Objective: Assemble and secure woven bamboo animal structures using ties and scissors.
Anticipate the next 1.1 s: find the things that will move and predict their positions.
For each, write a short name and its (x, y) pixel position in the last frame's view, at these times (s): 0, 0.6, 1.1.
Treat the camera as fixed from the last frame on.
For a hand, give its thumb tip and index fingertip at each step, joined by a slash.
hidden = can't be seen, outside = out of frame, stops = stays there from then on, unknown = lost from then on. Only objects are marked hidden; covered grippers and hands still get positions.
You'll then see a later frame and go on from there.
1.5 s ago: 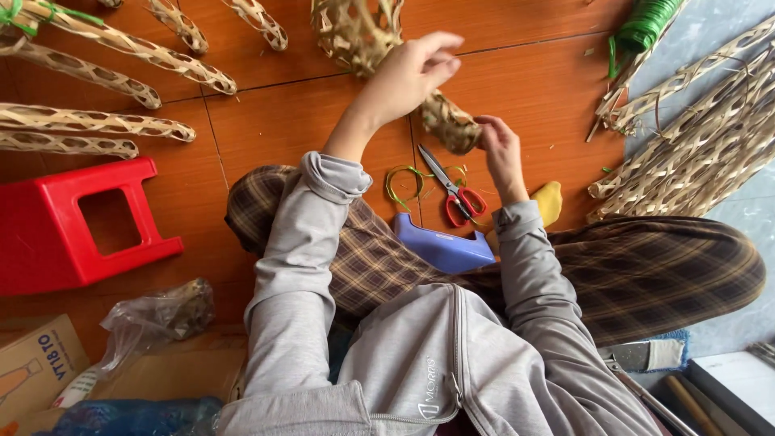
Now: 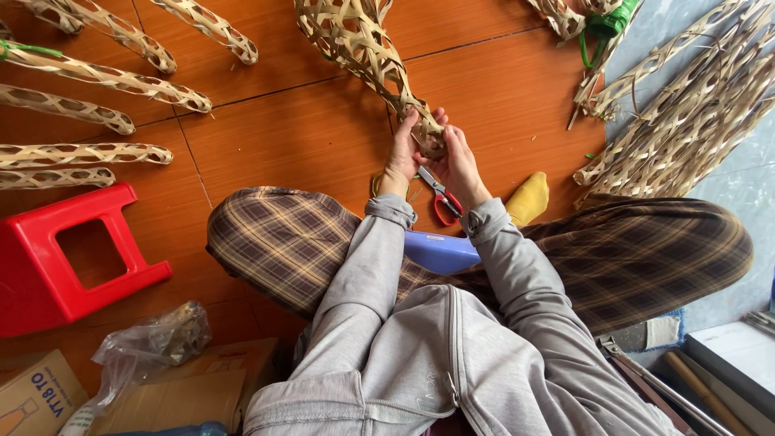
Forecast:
right hand: (452, 126)/(438, 122) (427, 139)/(457, 103) (417, 150)/(441, 118)

